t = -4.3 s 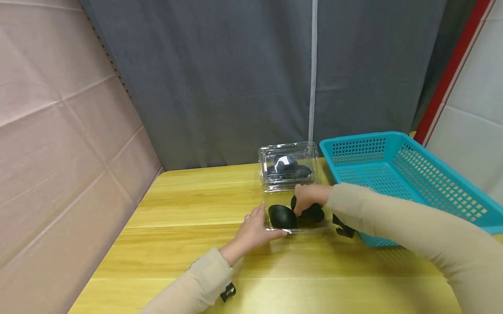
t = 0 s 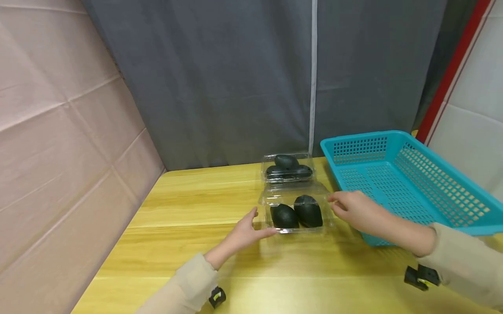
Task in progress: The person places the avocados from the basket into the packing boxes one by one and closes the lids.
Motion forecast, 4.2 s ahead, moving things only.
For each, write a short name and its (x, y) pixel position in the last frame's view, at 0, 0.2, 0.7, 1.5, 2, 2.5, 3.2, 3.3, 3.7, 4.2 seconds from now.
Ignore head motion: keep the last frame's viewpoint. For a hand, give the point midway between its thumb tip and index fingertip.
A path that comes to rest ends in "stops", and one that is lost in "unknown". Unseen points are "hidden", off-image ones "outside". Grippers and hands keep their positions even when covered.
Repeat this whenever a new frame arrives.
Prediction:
left hand: (266, 218) (263, 218) (262, 214) (266, 222) (270, 231) (272, 234) (272, 235) (272, 235) (271, 231) (271, 224)
right hand: (329, 205) (329, 213) (329, 226) (334, 223) (334, 221) (332, 221) (332, 221) (332, 221) (331, 215) (329, 210)

